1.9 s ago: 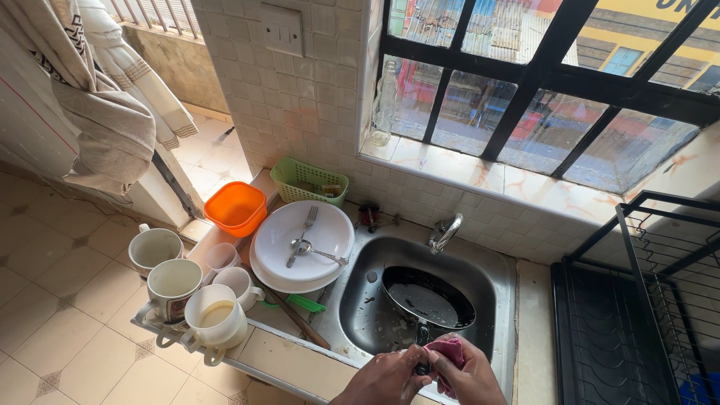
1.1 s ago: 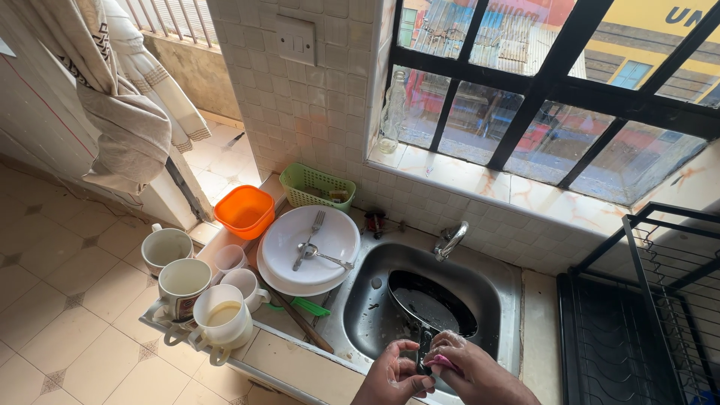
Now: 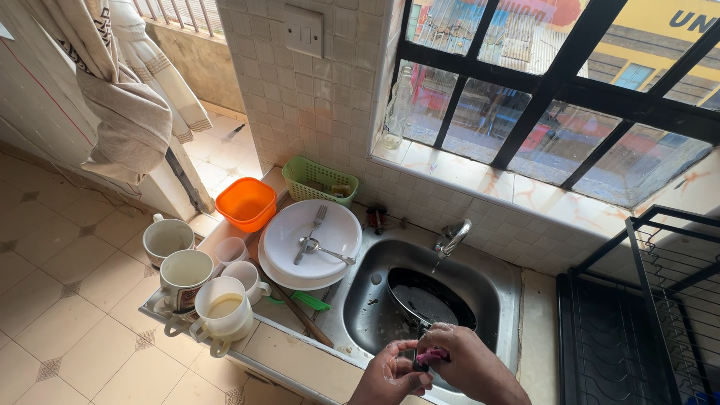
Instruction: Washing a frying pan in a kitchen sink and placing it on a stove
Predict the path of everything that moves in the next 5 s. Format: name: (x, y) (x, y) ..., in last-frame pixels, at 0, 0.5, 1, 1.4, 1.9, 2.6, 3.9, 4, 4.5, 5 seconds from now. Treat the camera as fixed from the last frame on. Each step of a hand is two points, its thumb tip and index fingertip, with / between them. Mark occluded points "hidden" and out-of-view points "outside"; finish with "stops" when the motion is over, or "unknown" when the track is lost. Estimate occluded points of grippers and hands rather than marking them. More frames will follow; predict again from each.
left hand: (429, 375)/(420, 346) (430, 369)/(422, 343) (430, 370)/(424, 343) (430, 370)/(421, 341) (430, 370)/(422, 343) (423, 368)/(417, 344) (422, 371)/(427, 360) (422, 372)/(429, 360) (423, 378)/(421, 362) (425, 386)/(424, 362)
right hand: (427, 361)/(417, 354) (417, 369)/(424, 366) (427, 362)/(423, 358) (433, 364)/(428, 362) (430, 363)/(429, 367) (418, 356)/(428, 364) (430, 366)/(429, 378) (439, 367)/(436, 381) (429, 373)/(425, 382) (426, 375)/(420, 378)

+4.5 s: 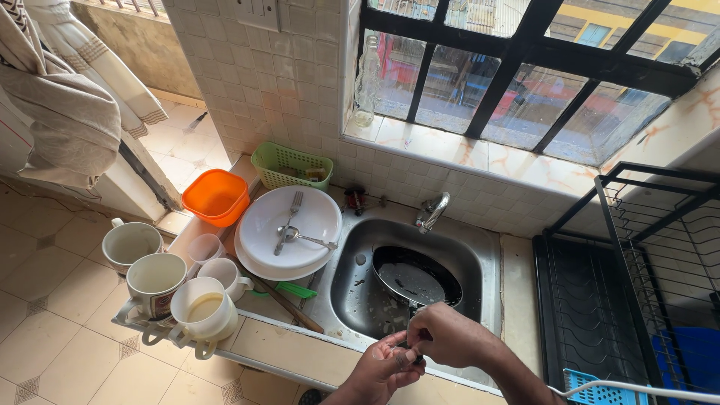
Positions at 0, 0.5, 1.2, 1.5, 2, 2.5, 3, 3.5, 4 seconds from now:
black frying pan: (416, 278) (417, 276) (405, 275) (411, 275) (416, 277) (417, 281) (425, 307) (403, 318) (405, 335)
magenta dishcloth: hidden hidden (484, 316) (490, 324) (506, 341) (510, 350) (504, 344) (499, 339) (495, 337)
left hand: (413, 349)/(410, 334) (416, 357)/(413, 334) (394, 322)/(398, 326) (398, 316)/(403, 320) (403, 301)/(406, 305) (403, 327)/(414, 322) (408, 395)/(416, 386) outside outside
right hand: (419, 344)/(416, 353) (417, 346)/(411, 350) (489, 302)/(488, 301) (496, 308)/(494, 305) (509, 323)/(507, 322) (510, 331)/(507, 330) (503, 326)/(501, 325) (497, 321)/(496, 322) (495, 322)/(494, 323)

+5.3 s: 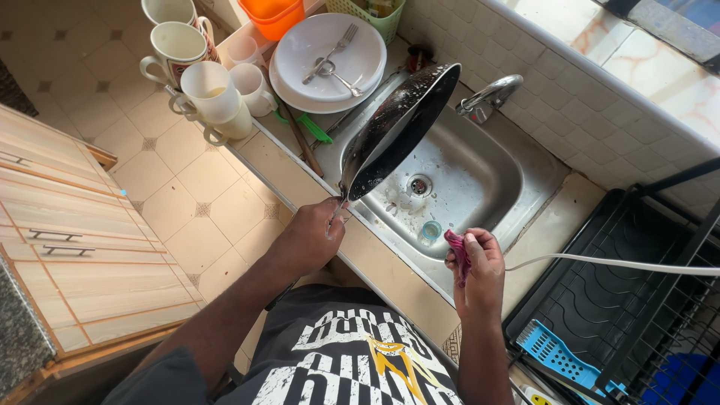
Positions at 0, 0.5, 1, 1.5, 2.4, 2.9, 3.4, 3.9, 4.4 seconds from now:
black frying pan: (401, 133) (403, 136) (400, 140) (357, 131) (189, 151) (217, 188) (237, 195) (240, 200) (225, 201)
magenta dishcloth: (458, 254) (435, 257) (424, 265) (416, 263) (362, 213) (376, 187) (375, 180) (351, 146) (330, 137)
left hand: (337, 217)/(343, 207) (336, 220)/(344, 209) (335, 231)/(348, 221) (319, 235)/(338, 230) (185, 260)/(205, 255) (194, 286)/(211, 282) (206, 284)/(224, 283) (209, 286)/(226, 286) (197, 291)/(214, 289)
right hand: (469, 238)/(470, 230) (443, 243)/(444, 239) (432, 254)/(429, 251) (418, 250)/(417, 254) (352, 198)/(349, 201) (370, 178)/(374, 172) (371, 169)/(375, 164) (346, 139)/(354, 135) (338, 133)/(345, 134)

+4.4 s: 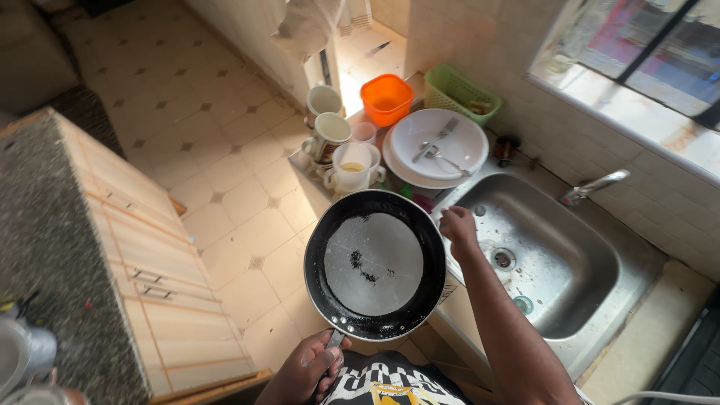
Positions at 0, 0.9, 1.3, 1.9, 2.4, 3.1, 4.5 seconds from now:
black frying pan: (375, 266) (105, 326) outside outside stops
left hand: (338, 350)/(349, 349) (176, 378)/(181, 370) outside outside outside outside outside
right hand: (443, 209)/(446, 209) (465, 203)/(470, 196) (478, 213)/(483, 203) (488, 215)/(493, 209) (483, 214)/(488, 211) (485, 216)/(490, 214) (487, 220)/(492, 219)

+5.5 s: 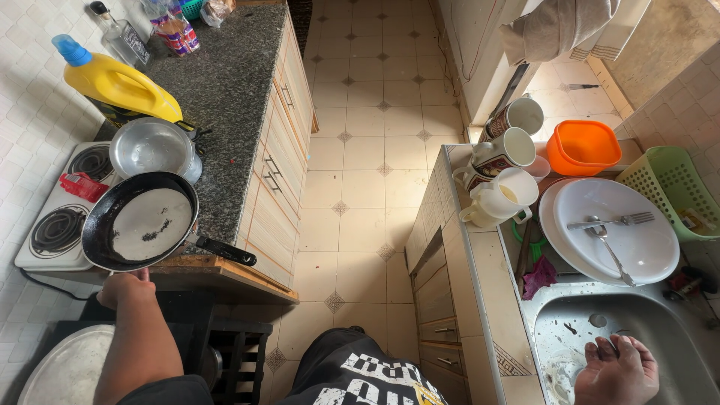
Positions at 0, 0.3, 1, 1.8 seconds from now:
left hand: (102, 297)/(117, 271) (117, 275)/(120, 268) (95, 276)/(122, 275) (113, 282)/(107, 276)
right hand: (622, 341)/(629, 344) (618, 340)/(626, 345) (611, 335)/(619, 337) (597, 332)/(608, 332)

